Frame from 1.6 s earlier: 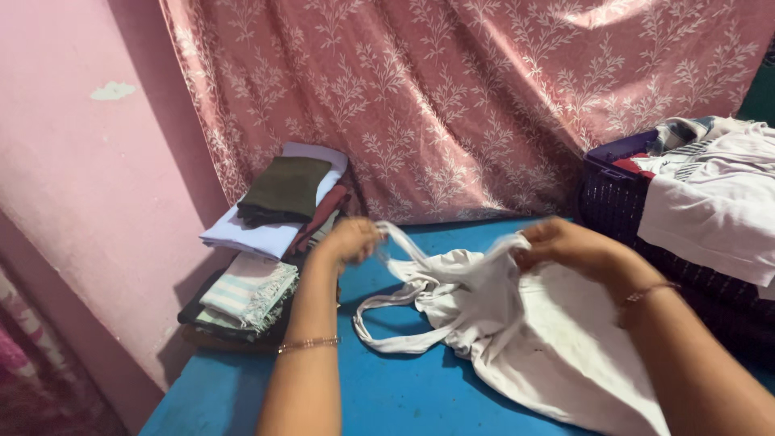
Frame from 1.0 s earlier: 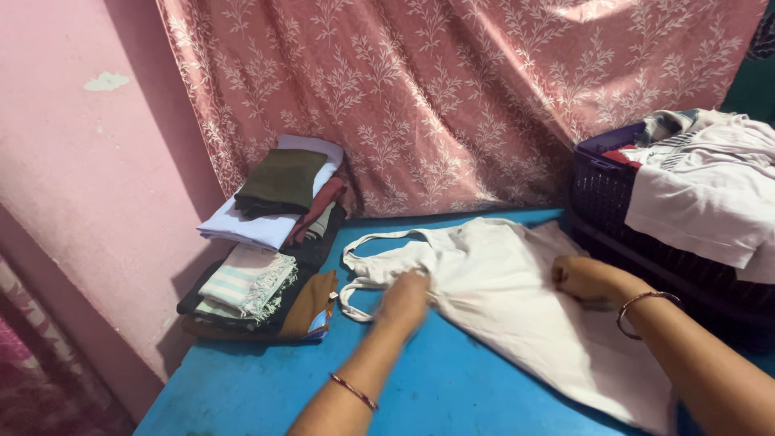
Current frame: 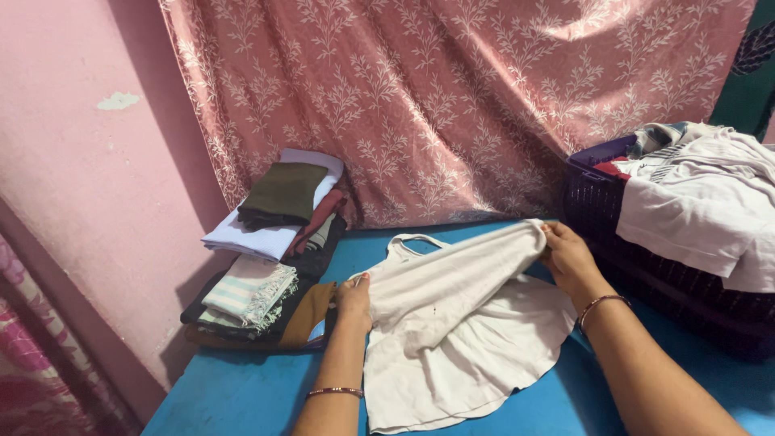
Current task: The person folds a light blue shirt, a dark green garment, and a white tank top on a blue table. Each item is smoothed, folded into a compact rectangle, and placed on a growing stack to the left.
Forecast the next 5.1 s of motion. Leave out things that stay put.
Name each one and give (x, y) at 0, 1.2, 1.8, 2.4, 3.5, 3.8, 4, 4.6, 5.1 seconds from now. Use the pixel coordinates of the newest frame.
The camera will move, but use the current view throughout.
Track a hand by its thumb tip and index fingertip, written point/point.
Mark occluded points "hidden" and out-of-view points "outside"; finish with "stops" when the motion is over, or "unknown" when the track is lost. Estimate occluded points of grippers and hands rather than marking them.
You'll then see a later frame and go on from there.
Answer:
white tank top: (460, 317) (515, 223) (498, 239) (473, 267) (474, 263) (448, 268) (443, 243) (488, 161) (477, 306)
left hand: (366, 273)/(368, 277) (338, 134)/(342, 130) (345, 120)/(358, 118) (414, 300)/(402, 266) (363, 250)/(368, 248) (312, 230)/(317, 225) (289, 204)/(296, 195) outside (392, 226)/(379, 187)
right hand: (540, 226)/(529, 224) (660, 157)/(648, 134) (688, 144)/(680, 117) (527, 256)/(519, 245) (570, 250)/(557, 243) (561, 231)/(549, 226) (605, 158)/(590, 139) outside (536, 215)/(527, 189)

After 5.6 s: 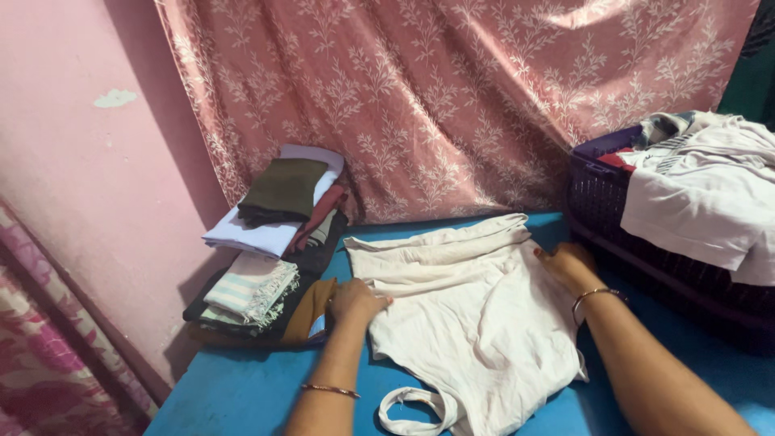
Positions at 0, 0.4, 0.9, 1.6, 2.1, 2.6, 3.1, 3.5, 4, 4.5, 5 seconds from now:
white tank top: (472, 309) (457, 290) (488, 217) (476, 211) (502, 218) (473, 300) (463, 309) (459, 312) (505, 332) (483, 302) (478, 304)
left hand: (391, 301)/(365, 291) (357, 238)/(341, 235) (310, 173)/(318, 149) (324, 170)/(307, 114) (236, 97)/(237, 82) (365, 207)/(358, 182) (416, 284)/(405, 260) (390, 285)/(377, 276) (432, 310)/(430, 308) (395, 226)/(388, 208) (410, 299)/(396, 281)
right hand: (538, 256)/(557, 259) (556, 207)/(555, 194) (674, 123)/(670, 84) (651, 151)/(650, 104) (721, 129)/(711, 105) (568, 195)/(563, 177) (497, 261)/(507, 240) (501, 330)/(486, 317) (548, 301)/(534, 287) (482, 261)/(483, 253) (544, 272)/(547, 258)

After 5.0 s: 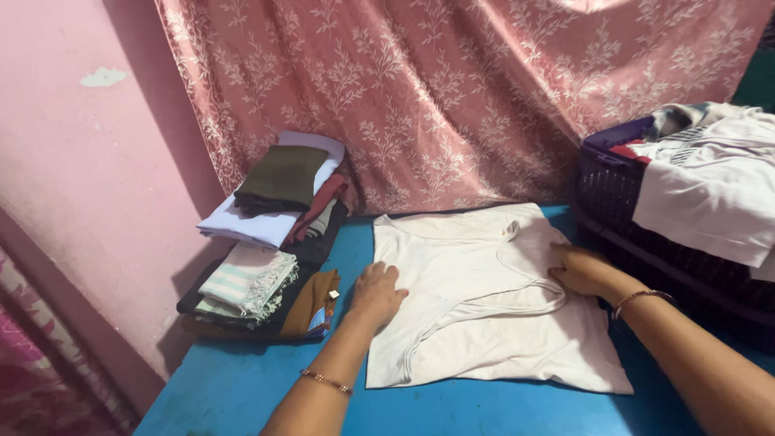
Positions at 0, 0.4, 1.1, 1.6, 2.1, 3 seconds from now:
left hand: (411, 294)/(396, 276) (392, 402)/(399, 363) (370, 270)/(375, 256) (430, 302)/(420, 277) (420, 282)/(381, 257) (378, 262)/(384, 253)
right hand: (545, 269)/(548, 255) (561, 385)/(521, 330) (553, 238)/(537, 238) (436, 301)/(426, 278) (531, 265)/(542, 246) (544, 259)/(534, 247)

